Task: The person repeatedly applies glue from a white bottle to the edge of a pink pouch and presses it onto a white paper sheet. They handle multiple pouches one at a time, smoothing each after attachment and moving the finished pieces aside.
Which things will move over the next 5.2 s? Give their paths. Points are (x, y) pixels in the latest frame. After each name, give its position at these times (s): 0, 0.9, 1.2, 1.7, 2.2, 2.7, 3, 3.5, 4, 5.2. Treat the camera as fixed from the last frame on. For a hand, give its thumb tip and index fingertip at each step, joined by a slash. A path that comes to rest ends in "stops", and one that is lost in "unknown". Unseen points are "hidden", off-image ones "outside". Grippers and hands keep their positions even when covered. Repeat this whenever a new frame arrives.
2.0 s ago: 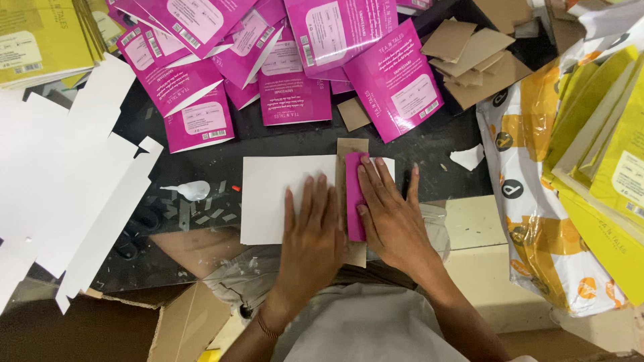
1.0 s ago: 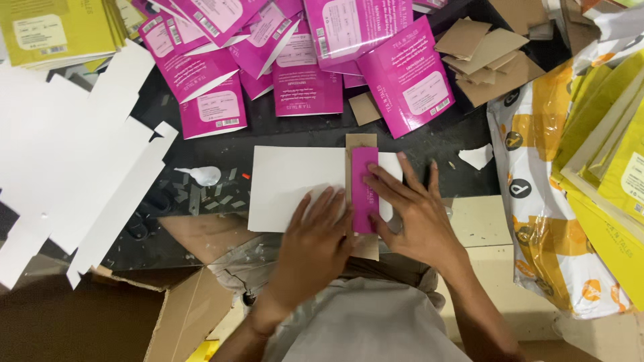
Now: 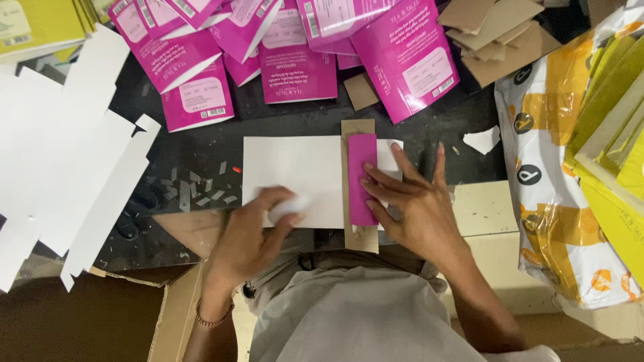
white glue bottle: (289, 208) (308, 214) (308, 210) (311, 190) (308, 162) (310, 143) (305, 136) (186, 162) (191, 166) (191, 166)
pink paper pouch with white inside: (334, 181) (336, 180) (336, 181) (338, 180) (337, 181) (337, 179) (337, 180) (307, 184) (302, 185) (313, 182)
left hand: (298, 216)/(294, 196) (327, 217)/(322, 212) (328, 212)/(322, 208) (331, 191)/(327, 186) (330, 165)/(323, 158) (331, 142)/(322, 137) (324, 134)/(319, 125) (192, 166)/(183, 160) (215, 194)/(207, 192) (326, 194)/(327, 162)
right hand: (370, 203)/(360, 185) (370, 218)/(361, 179) (372, 218)/(366, 180) (368, 216)/(368, 182) (370, 218)/(367, 181) (370, 217)/(368, 180) (370, 220)/(366, 181) (348, 221)/(341, 184) (346, 209)/(336, 185) (346, 209)/(337, 156)

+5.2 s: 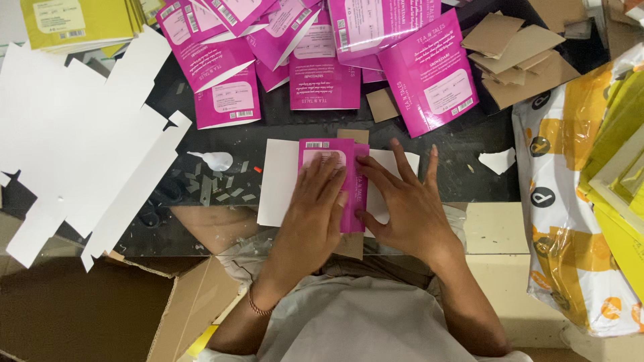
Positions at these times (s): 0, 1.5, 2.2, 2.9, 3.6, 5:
brown cardboard strip: (351, 244) (351, 244) (351, 244) (351, 244) (351, 244) (377, 265)
left hand: (345, 197)/(348, 167) (347, 196)/(347, 160) (338, 215)/(348, 183) (341, 228)/(345, 204) (339, 162)/(343, 143) (293, 162)/(286, 157)
right hand: (362, 215)/(357, 163) (355, 208)/(357, 163) (359, 211)/(359, 164) (355, 210)/(358, 166) (356, 211)/(358, 175) (398, 284)/(403, 291)

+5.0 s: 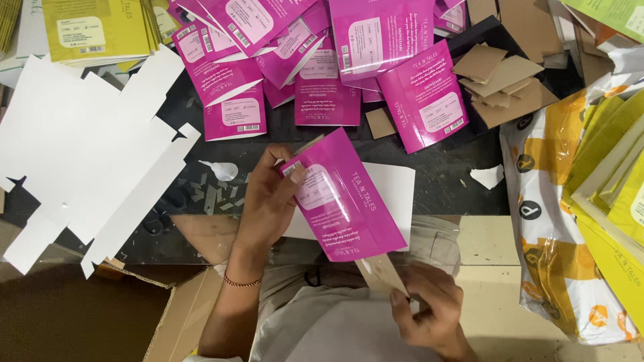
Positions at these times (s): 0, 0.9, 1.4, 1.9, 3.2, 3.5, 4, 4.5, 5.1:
brown cardboard strip: (377, 269) (438, 255) (436, 218) (385, 202) (312, 181) (317, 184) (314, 183) (314, 185) (323, 188)
pink paper pouch with white inside: (343, 195) (320, 178) (305, 89) outside hidden hidden hidden hidden hidden
pink paper pouch with white inside: (392, 196) (392, 196) (392, 196) (392, 196) (392, 196) (392, 196) (392, 196) (360, 198) (367, 190)
left hand: (300, 171)/(293, 167) (289, 155)/(275, 147) (255, 68)/(258, 69) outside (303, 189)/(289, 162) (305, 187)/(297, 164) (305, 188)/(295, 163) (305, 189)/(295, 163) (314, 190)/(305, 166)
right hand: (397, 289)/(402, 296) (519, 291)/(518, 298) (502, 263)/(495, 277) (436, 238)/(426, 251) (358, 241)/(367, 223) (385, 209)/(417, 165) (390, 201)/(420, 166) (411, 178)/(417, 181) (410, 171)/(416, 170)

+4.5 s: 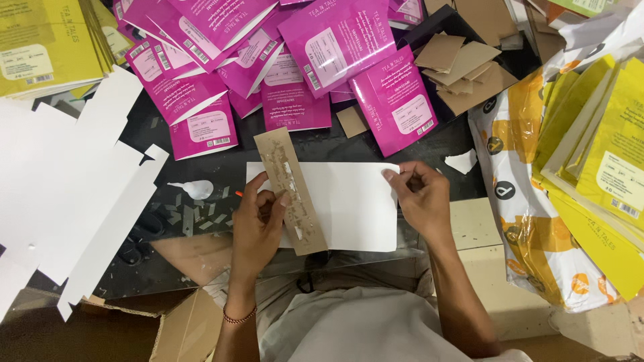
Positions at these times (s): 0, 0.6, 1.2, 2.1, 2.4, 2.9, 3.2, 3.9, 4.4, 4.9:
brown cardboard strip: (291, 191) (300, 194) (304, 196) (310, 198) (312, 198) (312, 202) (314, 201) (348, 207) stops
left hand: (282, 196)/(269, 172) (291, 197)/(279, 173) (295, 198)/(285, 175) (299, 200)/(290, 174) (301, 198)/(293, 172) (304, 200)/(295, 173) (306, 201)/(299, 173) (345, 212)/(346, 183) (349, 216)/(353, 200) (347, 220)/(347, 198)
right hand: (387, 172)/(393, 174) (385, 165)/(390, 164) (386, 162)/(393, 171) (388, 209)/(381, 167) (392, 212)/(384, 174) (365, 207)/(367, 162) (362, 209)/(358, 172) (358, 207)/(355, 172) (364, 207)/(352, 177) (364, 223)/(352, 183)

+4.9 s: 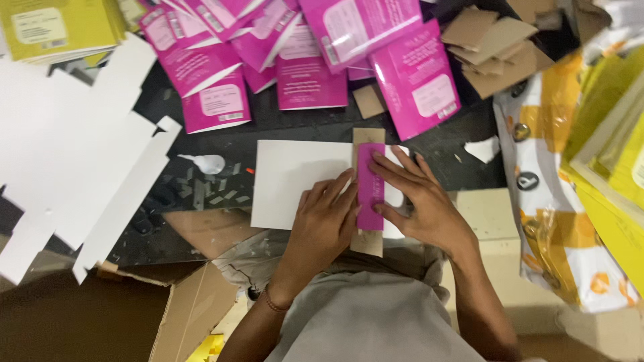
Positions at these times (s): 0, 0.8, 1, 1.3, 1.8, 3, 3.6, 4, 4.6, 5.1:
white glue bottle: (208, 164) (220, 165) (266, 175) (305, 187) (317, 204) (317, 202) (319, 188) (322, 170) (325, 143) (323, 141)
left hand: (359, 204)/(361, 182) (229, 168)/(225, 149) (279, 177)/(261, 155) (315, 189)/(312, 174) (337, 206)/(331, 191) (339, 202)/(330, 199) (340, 187)/(329, 185) (341, 165)/(330, 166) (347, 136)/(331, 140) (347, 131)/(330, 137)
right hand: (376, 208)/(367, 166) (376, 217)/(373, 170) (375, 216)/(370, 180) (374, 212)/(371, 198) (374, 200)/(370, 193) (373, 221)/(373, 188) stops

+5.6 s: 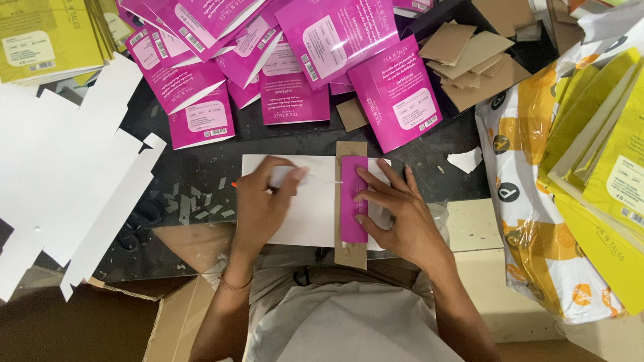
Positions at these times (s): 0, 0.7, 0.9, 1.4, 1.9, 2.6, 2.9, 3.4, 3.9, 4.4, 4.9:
white glue bottle: (285, 177) (189, 194) stops
pink paper pouch with white inside: (327, 200) (306, 200) (298, 197) (295, 197) (299, 198) (312, 194) stops
left hand: (301, 167)/(298, 169) (195, 192)/(185, 185) (197, 195)/(171, 180) (238, 208)/(209, 189) (278, 221)/(266, 174) (315, 201)/(326, 173) (311, 211)/(323, 175) stops
right hand: (360, 218)/(354, 201) (343, 224)/(337, 203) (336, 222)/(330, 202) (335, 223)/(330, 201) (336, 220)/(331, 199) (339, 221)/(336, 185) (337, 212)/(336, 187) stops

